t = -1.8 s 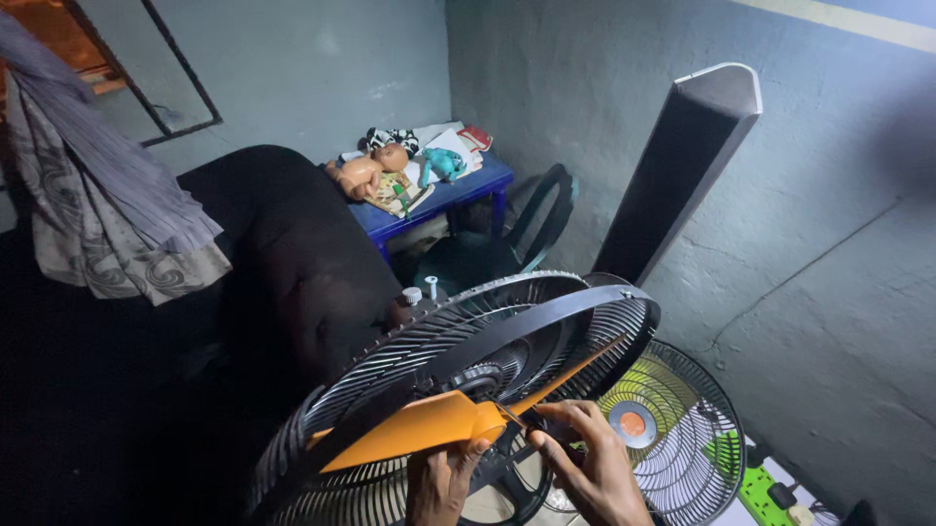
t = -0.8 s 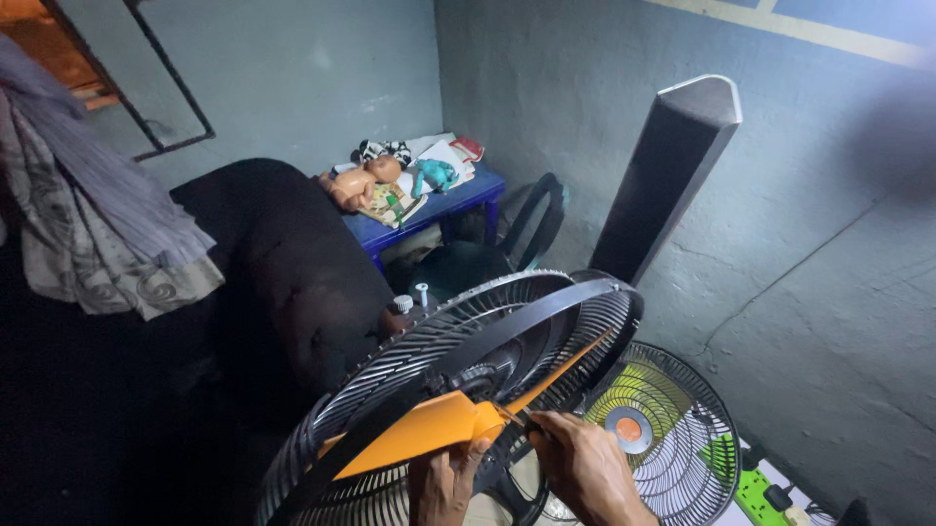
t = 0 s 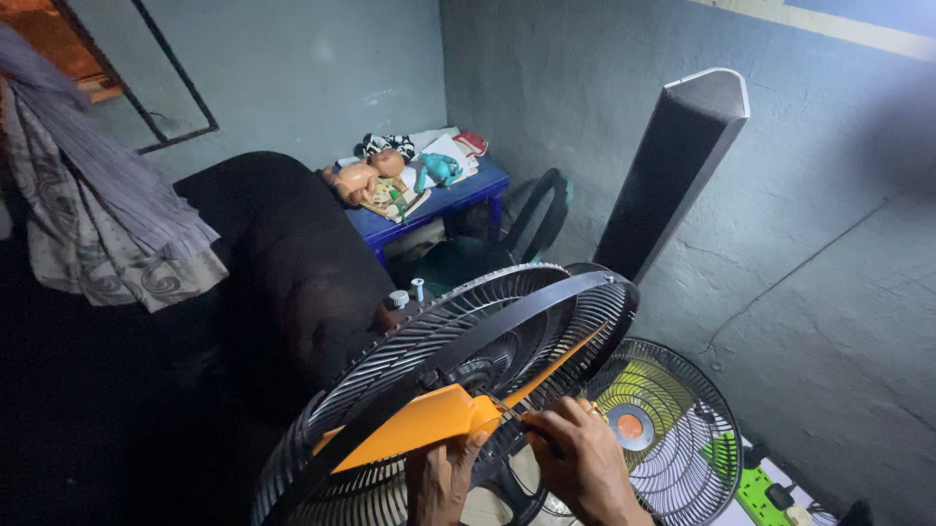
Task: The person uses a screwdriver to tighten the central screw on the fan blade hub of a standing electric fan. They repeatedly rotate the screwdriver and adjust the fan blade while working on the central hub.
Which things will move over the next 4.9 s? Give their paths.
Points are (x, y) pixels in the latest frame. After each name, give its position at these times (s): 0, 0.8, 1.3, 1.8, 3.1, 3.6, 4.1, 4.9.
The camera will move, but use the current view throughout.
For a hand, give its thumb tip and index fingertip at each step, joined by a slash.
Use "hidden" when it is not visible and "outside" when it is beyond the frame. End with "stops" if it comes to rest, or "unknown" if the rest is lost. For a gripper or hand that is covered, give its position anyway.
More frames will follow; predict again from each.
left hand: (469, 450)/(471, 418) (466, 455)/(471, 417) (459, 456)/(481, 426) (467, 453)/(480, 426) (470, 457)/(483, 430) (475, 445)/(463, 434) (463, 453)/(476, 428) (472, 440)/(455, 430)

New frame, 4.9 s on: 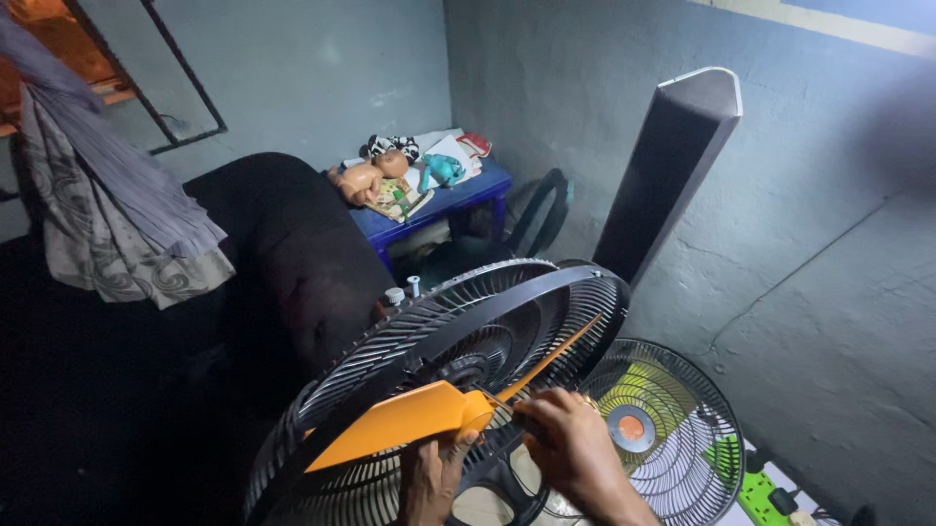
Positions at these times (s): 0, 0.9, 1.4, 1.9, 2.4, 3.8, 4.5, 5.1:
orange and black screwdriver: (526, 422) (519, 415) (535, 426) (520, 424) (517, 417) (530, 426) (529, 412) (552, 412)
orange fan blade: (465, 411) (469, 408) (469, 410) (464, 410) (473, 407) (467, 410) (482, 398) (496, 395)
left hand: (468, 431)/(452, 422) (467, 439)/(457, 423) (468, 437)/(458, 429) (462, 442)/(461, 428) (468, 437)/(463, 417) (472, 438)/(464, 424) (489, 426)/(484, 408) (509, 416)/(487, 407)
right hand: (528, 437)/(517, 404) (521, 426)/(520, 408) (537, 440)/(522, 411) (530, 444)/(517, 416) (524, 444)/(521, 420) (541, 452)/(524, 408) (532, 432)/(525, 412) (551, 426)/(547, 401)

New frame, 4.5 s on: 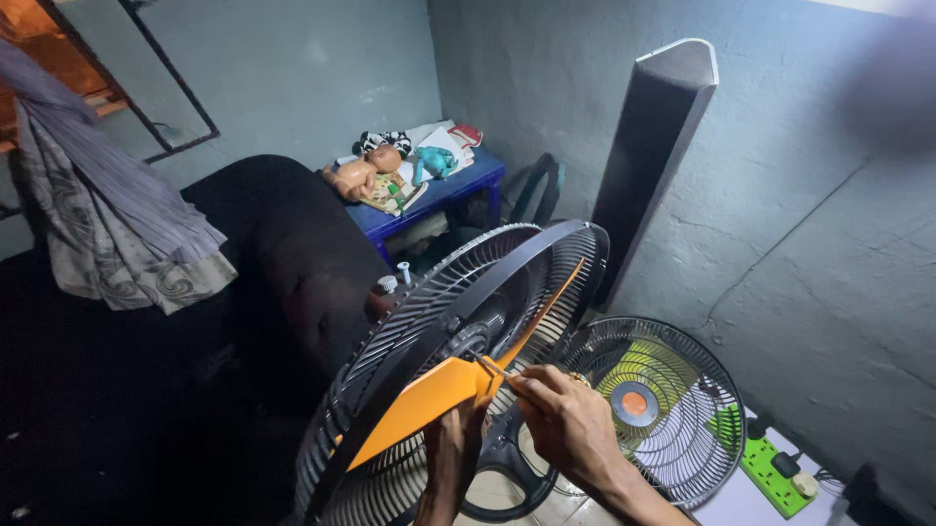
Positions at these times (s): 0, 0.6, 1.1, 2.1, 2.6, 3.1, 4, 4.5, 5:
orange and black screwdriver: (516, 384) (540, 384) (537, 377) (518, 374) (526, 369) (535, 376) (579, 357) (578, 351) (561, 357)
left hand: (484, 407)/(478, 389) (500, 394)/(480, 388) (503, 392)/(478, 381) (489, 394)/(472, 390) (490, 385)/(469, 373) (491, 395)/(468, 379) (484, 409)/(466, 372) (523, 446)/(503, 422) (498, 382)/(469, 380)
right hand: (520, 402)/(512, 384) (539, 397)/(535, 375) (539, 386)/(535, 366) (544, 398)/(515, 374) (530, 386)/(522, 357) (535, 387)/(528, 359) (583, 374)/(573, 345) (585, 369)/(572, 338) (569, 372)/(556, 344)

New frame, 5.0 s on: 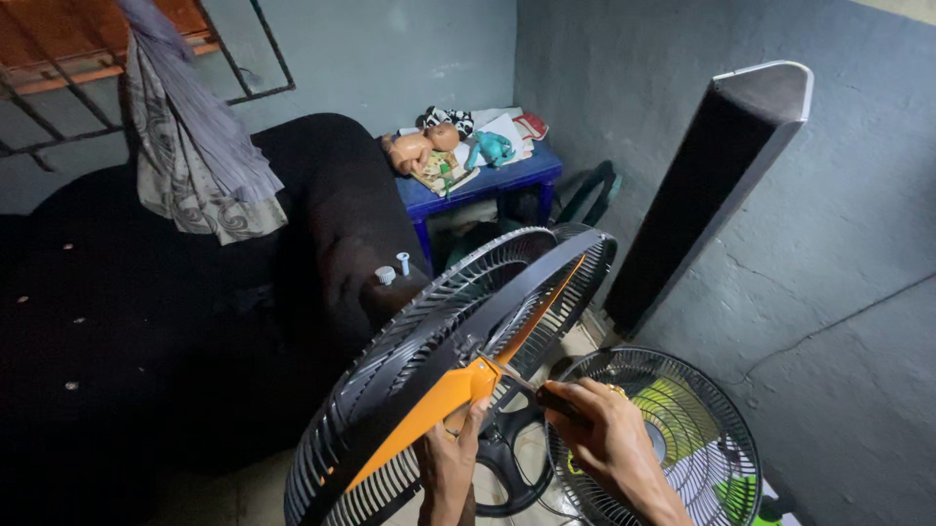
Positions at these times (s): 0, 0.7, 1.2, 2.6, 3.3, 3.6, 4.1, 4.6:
orange and black screwdriver: (553, 399) (579, 352) (568, 307) (529, 272) (557, 302) stops
left hand: (482, 403)/(455, 391) (474, 394)/(461, 396) (474, 412)/(452, 394) (463, 429)/(442, 411) (477, 400)/(455, 375) (481, 397)/(469, 387) (483, 398)/(455, 384) (481, 403)/(455, 388)
right hand: (558, 418)/(550, 382) (575, 361)/(587, 331) (564, 305)/(585, 278) (526, 294)/(523, 259) (557, 308)/(567, 263) (540, 297)/(551, 263) stops

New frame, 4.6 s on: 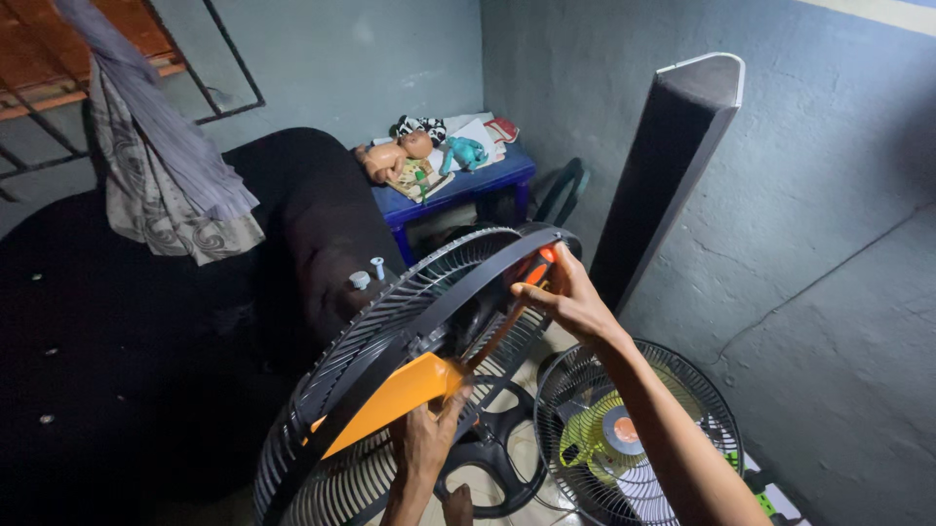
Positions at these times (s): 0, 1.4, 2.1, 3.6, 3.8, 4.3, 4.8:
orange and black screwdriver: (524, 286) (537, 328) (535, 308) (525, 316) (521, 309) stops
left hand: (467, 390)/(442, 379) (458, 403)/(438, 389) (461, 398)/(443, 370) (460, 401)/(447, 387) (461, 402)/(443, 390) (469, 403)/(455, 398) (473, 392)/(453, 381)
right hand: (514, 287)/(522, 254) (554, 338)/(529, 319) (529, 317)/(530, 284) (522, 297)/(536, 298) (524, 308)/(521, 284) (522, 278)/(524, 267) (529, 277)/(534, 269)

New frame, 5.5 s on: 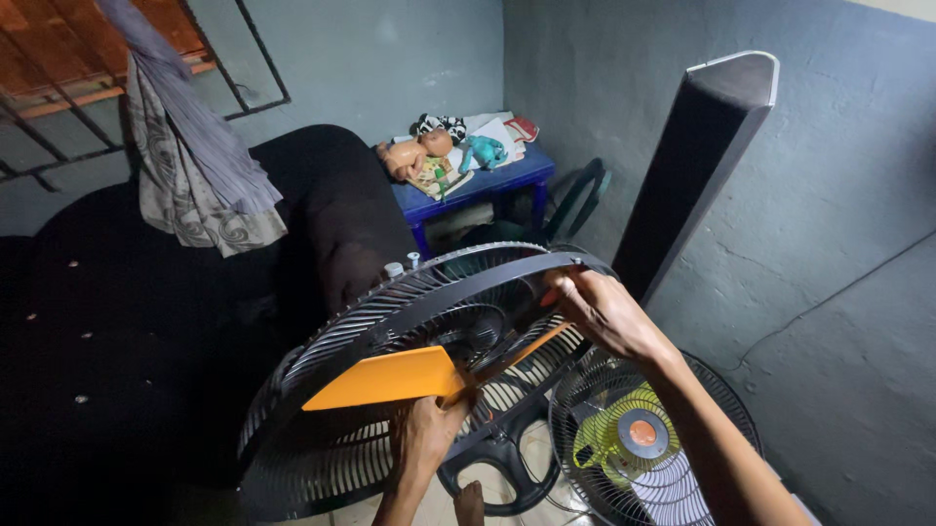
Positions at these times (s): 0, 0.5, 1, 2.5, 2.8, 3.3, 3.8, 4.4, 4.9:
left hand: (470, 396)/(455, 385) (464, 393)/(450, 382) (474, 391)/(457, 372) (471, 405)/(454, 374) (465, 409)/(445, 383) (465, 402)/(446, 383) (462, 404)/(453, 396) (454, 407)/(448, 388) (448, 408)/(442, 369)
right hand: (557, 283)/(549, 282) (564, 306)/(550, 299) (548, 302)/(543, 285) (566, 314)/(569, 296) (569, 334)/(564, 303) (575, 348)/(563, 294) (563, 303)/(561, 268) (571, 318)/(561, 285) (552, 298)/(559, 294)

